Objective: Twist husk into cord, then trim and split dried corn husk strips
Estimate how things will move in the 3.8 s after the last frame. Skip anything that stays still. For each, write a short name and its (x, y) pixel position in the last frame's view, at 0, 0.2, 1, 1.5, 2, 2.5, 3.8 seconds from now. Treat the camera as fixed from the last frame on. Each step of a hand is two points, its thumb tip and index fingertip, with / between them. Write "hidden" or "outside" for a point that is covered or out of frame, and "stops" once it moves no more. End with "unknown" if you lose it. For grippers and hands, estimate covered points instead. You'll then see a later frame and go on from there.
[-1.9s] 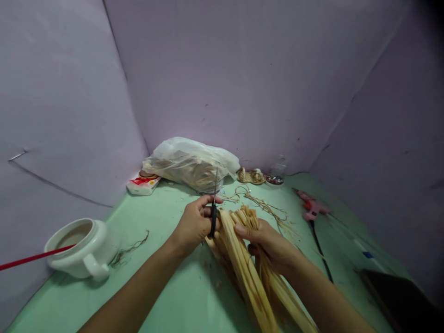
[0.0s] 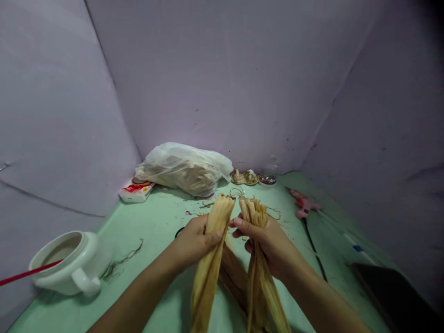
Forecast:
black-handled scissors: (180, 232) (180, 232) (180, 232) (201, 228) (193, 220) (212, 217) (200, 210)
bundle of dried corn husk strips: (259, 257) (264, 255) (256, 263) (281, 242) (281, 244) (276, 238) (271, 261)
broad pale corn husk: (210, 259) (210, 253) (228, 265) (239, 261) (239, 261) (239, 261) (242, 266)
left hand: (230, 234)/(231, 231) (226, 225)/(230, 235) (237, 238)/(239, 259) (190, 244)/(194, 235) (188, 229)/(192, 220) (212, 213)/(220, 220) (212, 212)/(205, 209)
right hand: (233, 219)/(235, 219) (239, 213)/(240, 210) (230, 224)/(233, 236) (254, 209)/(257, 213) (246, 214)/(244, 210) (251, 205)/(250, 206) (236, 234)/(241, 234)

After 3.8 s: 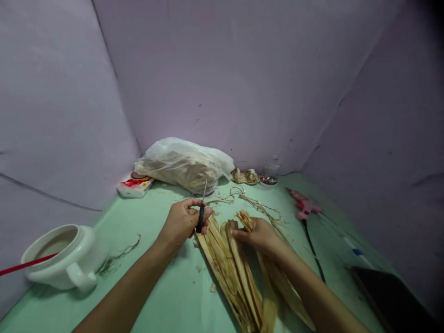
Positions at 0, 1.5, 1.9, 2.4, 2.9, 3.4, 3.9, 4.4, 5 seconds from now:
black-handled scissors: (202, 208) (207, 218) (203, 217) (214, 222) (207, 210) (219, 220) (189, 200) (209, 216) (208, 220)
bundle of dried corn husk strips: (271, 262) (265, 256) (266, 259) (251, 270) (259, 262) (257, 262) (264, 253) (255, 264) (266, 255)
broad pale corn husk: (241, 265) (227, 267) (230, 269) (205, 280) (232, 274) (234, 271) (251, 268) (226, 277) (243, 280)
narrow corn husk strip: hidden hidden hidden hidden hidden (212, 291) (181, 258) (180, 273) (180, 273)
left hand: (214, 210)/(206, 207) (214, 227)/(214, 212) (209, 223)/(211, 212) (223, 230)/(220, 219) (217, 221)/(210, 206) (225, 237)/(223, 219) (194, 211)/(192, 202) (221, 227)/(213, 210) (221, 221)/(219, 220)
right hand: (236, 233)/(241, 233) (236, 229)/(247, 227) (238, 228)/(244, 224) (222, 242)/(225, 232) (231, 231)/(240, 233) (229, 228)/(229, 223) (238, 222)/(242, 220) (230, 232)/(229, 236) (240, 222)/(238, 215)

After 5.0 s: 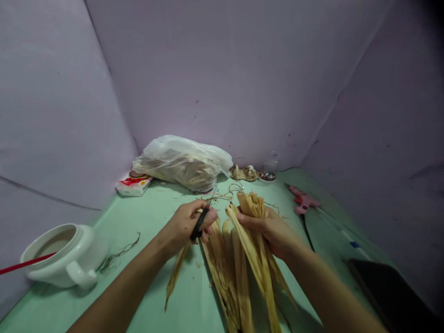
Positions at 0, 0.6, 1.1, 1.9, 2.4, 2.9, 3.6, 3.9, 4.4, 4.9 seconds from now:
black-handled scissors: (204, 216) (218, 232) (217, 229) (221, 231) (220, 232) (203, 209) (211, 217) (200, 210) (218, 227) (218, 229)
bundle of dried corn husk strips: (263, 249) (270, 247) (270, 245) (272, 249) (272, 252) (277, 265) (262, 262) (254, 260) (273, 247) (272, 252)
broad pale corn husk: (241, 270) (241, 270) (241, 270) (241, 270) (241, 270) (241, 270) (236, 277) (254, 268) (282, 254) (281, 260)
left hand: (218, 217)/(216, 216) (219, 253)/(226, 245) (222, 245)/(226, 230) (224, 251)/(227, 232) (223, 251)/(227, 232) (213, 222)/(209, 207) (228, 224)/(217, 213) (216, 211)/(206, 207) (222, 239)/(223, 236) (223, 242)/(227, 231)
right hand: (237, 217)/(236, 211) (238, 218)/(245, 210) (240, 217)/(243, 211) (239, 214)/(244, 215) (235, 223)/(239, 223) (240, 237)/(252, 237) (227, 243)/(229, 238) (222, 244)/(223, 234) (250, 212)/(243, 217) (242, 222)/(242, 231)

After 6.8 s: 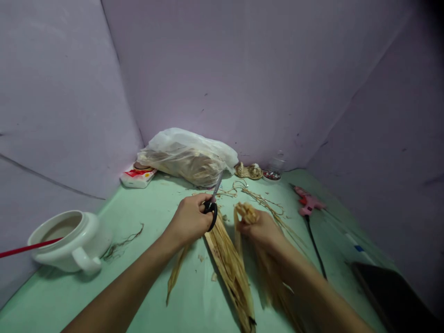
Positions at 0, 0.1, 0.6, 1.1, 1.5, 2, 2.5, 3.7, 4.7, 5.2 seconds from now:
black-handled scissors: (212, 203) (212, 204) (220, 224) (186, 193) (190, 201) (219, 206) (217, 217) (198, 192) (189, 196) (194, 189)
bundle of dried corn husk strips: (267, 254) (274, 246) (280, 249) (275, 248) (275, 249) (252, 248) (290, 243) (285, 253) (256, 261) (256, 261)
stack of brownish corn husks: (229, 265) (229, 265) (229, 265) (229, 265) (229, 265) (229, 265) (229, 265) (229, 265) (191, 262) (226, 245)
narrow corn husk strip: (178, 264) (178, 264) (178, 264) (178, 264) (168, 251) (231, 250) (299, 247) hidden hidden hidden
left hand: (218, 215)/(219, 205) (219, 216)/(220, 207) (225, 243)/(235, 226) (189, 206)/(189, 205) (189, 210)/(191, 206) (235, 224)/(224, 205) (229, 220)/(232, 217) (205, 203)/(206, 194) (182, 204)/(186, 200) (200, 202)/(199, 188)
right hand: (238, 228)/(242, 227) (244, 216)/(249, 214) (253, 216)/(249, 212) (251, 218)/(249, 217) (251, 217)/(250, 215) (239, 214)/(239, 214) (265, 203)/(263, 197) (257, 209)/(249, 208) (225, 237)/(237, 237) (230, 231)/(225, 221)

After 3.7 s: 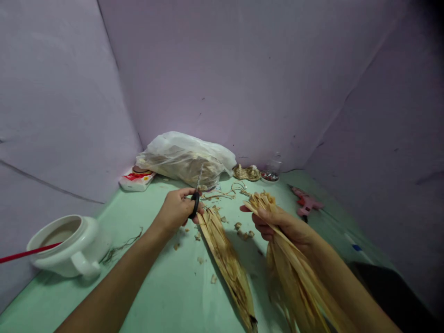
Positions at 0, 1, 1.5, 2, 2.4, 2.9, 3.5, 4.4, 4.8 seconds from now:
black-handled scissors: (196, 195) (187, 199) (192, 192) (195, 197) (194, 199) (203, 205) (200, 200) (210, 207) (192, 198)
bundle of dried corn husk strips: (282, 253) (255, 263) (254, 262) (260, 259) (257, 262) (252, 261) (255, 260) (250, 259) (257, 254)
stack of brownish corn husks: (225, 262) (190, 265) (223, 246) (226, 247) (226, 248) (226, 250) (225, 252) (230, 256) (227, 256)
left hand: (203, 206)/(204, 197) (181, 207)/(184, 203) (199, 205)/(197, 191) (200, 209)/(201, 194) (198, 207)/(198, 195) (208, 220)/(210, 205) (209, 213)/(205, 199) (224, 221)/(218, 207) (195, 211)/(198, 195)
right hand: (254, 211)/(247, 210) (224, 239)/(235, 239) (228, 233)/(224, 223) (235, 230)/(237, 224) (233, 230)/(236, 227) (230, 229)/(234, 225) (228, 231)/(223, 222) (229, 224)/(223, 212) (237, 217)/(235, 210)

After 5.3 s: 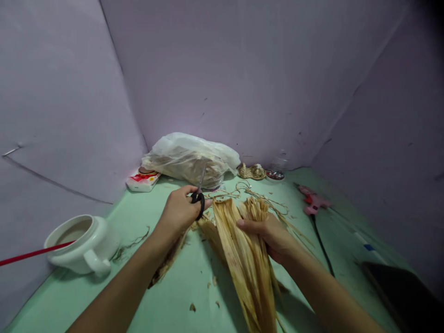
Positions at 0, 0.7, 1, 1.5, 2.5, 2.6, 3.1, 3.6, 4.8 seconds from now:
black-handled scissors: (199, 196) (218, 209) (217, 211) (219, 212) (184, 193) (206, 204) (216, 208) (209, 203) (209, 204)
bundle of dried corn husk strips: (262, 255) (255, 258) (255, 260) (255, 252) (270, 247) (271, 248) (259, 260) (257, 266) (256, 251)
stack of brownish corn husks: (239, 257) (226, 268) (224, 270) (225, 261) (248, 258) (249, 260) (247, 270) (243, 269) hidden
left hand: (213, 205)/(204, 195) (227, 220)/(222, 204) (226, 224)/(224, 207) (227, 225)/(227, 209) (193, 202)/(190, 193) (219, 210)/(212, 199) (231, 216)/(221, 203) (221, 216)/(215, 199) (221, 214)/(212, 198)
right hand: (238, 223)/(235, 212) (232, 222)/(236, 219) (232, 222)/(232, 219) (234, 227)/(229, 217) (254, 233)/(241, 219) (253, 235)/(238, 222) (235, 237)/(228, 228) (232, 228)/(222, 224) (230, 233)/(228, 223)

